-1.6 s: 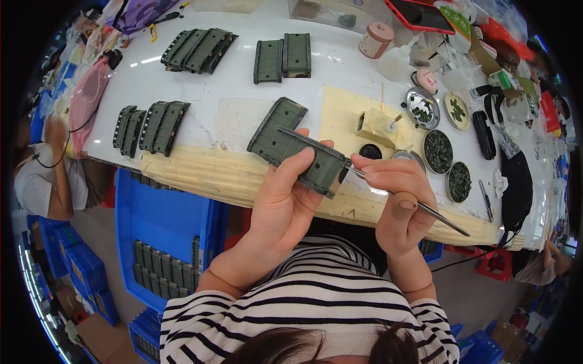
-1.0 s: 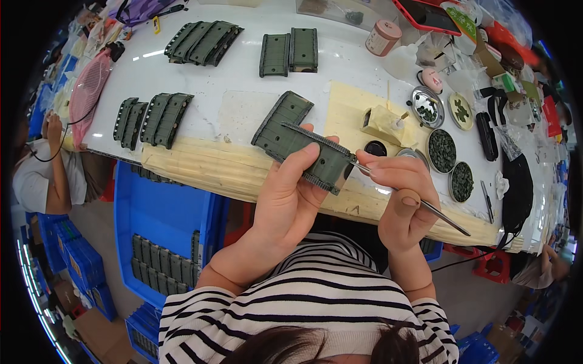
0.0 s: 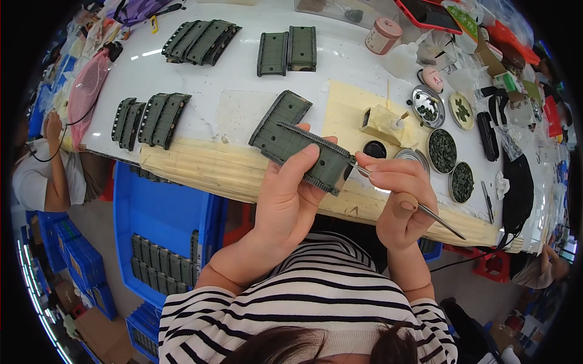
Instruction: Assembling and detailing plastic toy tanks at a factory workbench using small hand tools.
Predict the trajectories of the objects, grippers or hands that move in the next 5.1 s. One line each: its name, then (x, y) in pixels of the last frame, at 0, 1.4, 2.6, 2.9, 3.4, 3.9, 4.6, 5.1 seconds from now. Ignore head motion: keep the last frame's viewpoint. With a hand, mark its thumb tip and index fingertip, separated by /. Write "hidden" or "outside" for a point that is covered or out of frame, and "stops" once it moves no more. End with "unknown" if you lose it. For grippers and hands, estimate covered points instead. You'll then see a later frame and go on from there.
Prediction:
metal tweezers: (409, 200) (411, 191) (406, 205) (404, 206) (405, 210) (410, 206) (402, 212) (405, 214)
left hand: (307, 148)/(307, 126) (309, 148)/(305, 124) (310, 152)/(303, 128) (309, 154)/(302, 129) (314, 155)/(304, 129) (315, 156)/(308, 131) (312, 153)/(304, 131) (314, 153)/(316, 135)
right hand: (396, 200)/(372, 175) (409, 188)/(374, 173) (395, 209)/(371, 180) (390, 207)/(370, 181) (393, 209)/(374, 183) (404, 204)/(377, 183) (384, 203)/(369, 184) (390, 231)/(373, 188)

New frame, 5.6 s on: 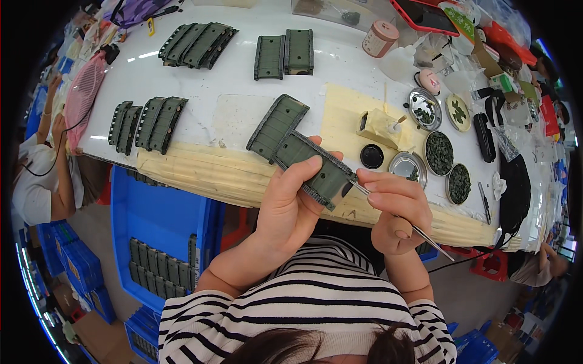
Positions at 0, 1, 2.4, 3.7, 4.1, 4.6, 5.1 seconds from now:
metal tweezers: (403, 219) (398, 230) stops
left hand: (312, 159)/(314, 141) (317, 160)/(329, 140) (316, 162)/(323, 140) (316, 161)/(325, 140) (318, 159)/(325, 139) (314, 159)/(322, 139) (312, 162)/(320, 140)
right hand: (389, 238)/(370, 195) (376, 255)/(371, 205) (382, 241)/(372, 202) (371, 256)/(368, 203) (369, 242)/(368, 201) (375, 250)/(368, 199) (373, 250)/(366, 203)

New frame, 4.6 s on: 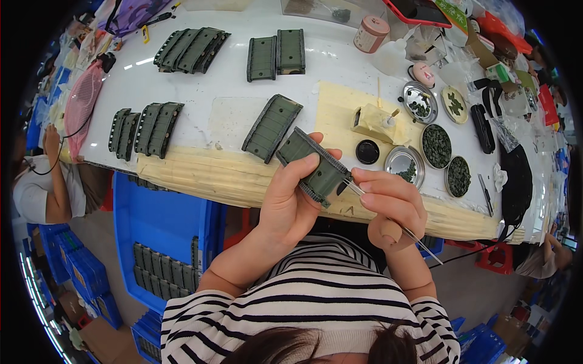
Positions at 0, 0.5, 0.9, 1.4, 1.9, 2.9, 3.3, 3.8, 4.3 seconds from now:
green toy tank hull: (313, 166) (311, 167) (310, 158) (292, 133) (310, 140) (337, 170) (343, 176) (354, 185) (352, 186)
metal tweezers: (394, 220) (392, 224) (428, 213) (445, 204) (449, 198) (430, 182) (438, 184) (424, 185) (411, 212)
left hand: (308, 157)/(317, 137) (306, 159)/(314, 138) (299, 151)/(309, 122) (246, 121)/(320, 110) (266, 131)/(305, 105) (335, 167)/(343, 156) (344, 171)/(349, 180) (348, 167)/(358, 188) (340, 162)/(355, 184)
right hand: (372, 246)/(363, 195) (370, 245)/(360, 199) (438, 238)/(398, 190) (455, 209)/(421, 180) (444, 188)/(422, 176) (409, 171)/(407, 171) (420, 171)/(411, 173) (394, 181)/(382, 176) (380, 221)/(371, 182)

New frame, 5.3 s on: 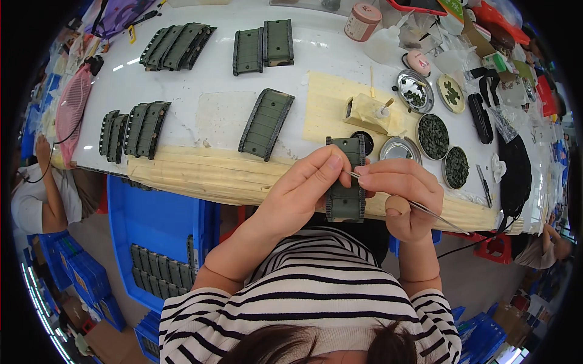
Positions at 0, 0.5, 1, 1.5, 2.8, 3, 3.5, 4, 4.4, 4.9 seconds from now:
green toy tank hull: (346, 180) (346, 178) (346, 179) (345, 178) (296, 155) (303, 150) (311, 148) stops
metal tweezers: (409, 201) (410, 200) (409, 199) (407, 199) (412, 165) (432, 199) (408, 210) (406, 208) (407, 201) (404, 215)
left hand: (335, 153)/(350, 178) (335, 151)/(347, 178) (334, 153)/(346, 179) (331, 151)/(344, 179) (283, 144)/(284, 114) (289, 143)/(290, 114) (295, 140)/(294, 114) (296, 139)/(298, 114) (299, 137)/(298, 114) (300, 137)/(306, 113)
right hand: (367, 204)/(365, 178) (382, 203)/(366, 175) (386, 201)/(365, 175) (382, 198)/(363, 175) (393, 150)/(385, 150) (414, 185)/(394, 174) (381, 206)/(364, 189) (381, 206)/(363, 186) (378, 199)/(363, 183) (363, 220)/(360, 191)

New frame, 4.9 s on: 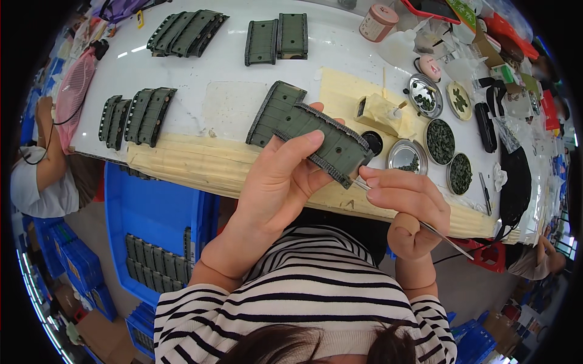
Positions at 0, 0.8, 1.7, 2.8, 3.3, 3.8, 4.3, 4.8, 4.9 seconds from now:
green toy tank hull: (325, 144) (332, 140) (343, 129) (351, 110) (354, 111) (385, 182) (361, 208) (358, 187) (354, 184)
metal tweezers: (414, 217) (423, 220) (446, 230) (440, 236) (445, 234) (446, 203) (469, 196) (457, 138) (453, 134)
left hand: (313, 132)/(319, 109) (319, 130)/(326, 104) (292, 93)/(337, 91) (299, 74)/(358, 97) (304, 75)/(359, 101) (324, 156)/(349, 129) (352, 215)/(369, 182) (359, 190)/(365, 158) (355, 188)/(361, 157)
right hand: (374, 220)/(373, 191) (377, 220)/(380, 194) (455, 258)/(413, 199) (433, 268)/(411, 207) (436, 255)/(422, 199) (373, 217)/(435, 189) (463, 219)/(454, 172) (448, 131)/(452, 131) (442, 128)/(449, 129)

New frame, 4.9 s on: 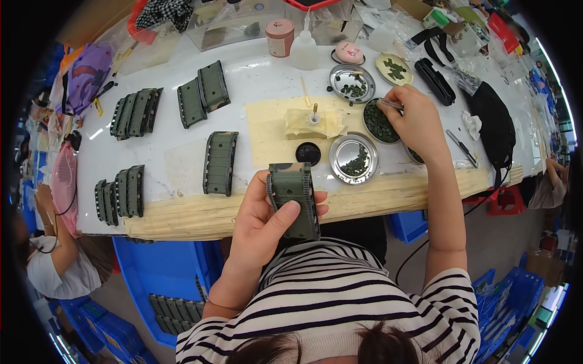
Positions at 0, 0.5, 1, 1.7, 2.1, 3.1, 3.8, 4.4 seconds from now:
green toy tank hull: (293, 199) (288, 189) (290, 187) (290, 183) (297, 186) (297, 189) (299, 196) (297, 194)
metal tweezers: (398, 106) (406, 113) (416, 127) (389, 180) (375, 189) (367, 198) (362, 203) (359, 208)
left hand: (293, 203)/(294, 173) (293, 199)/(287, 169) (291, 196)/(286, 169) (290, 193)/(282, 165) (297, 199)/(288, 169) (297, 201)/(290, 172) stops
right hand: (385, 106)/(393, 103) (390, 111)/(397, 107) (399, 116)/(397, 106) (334, 159)/(330, 146) (321, 161)/(319, 151) (321, 172)/(316, 160) stops

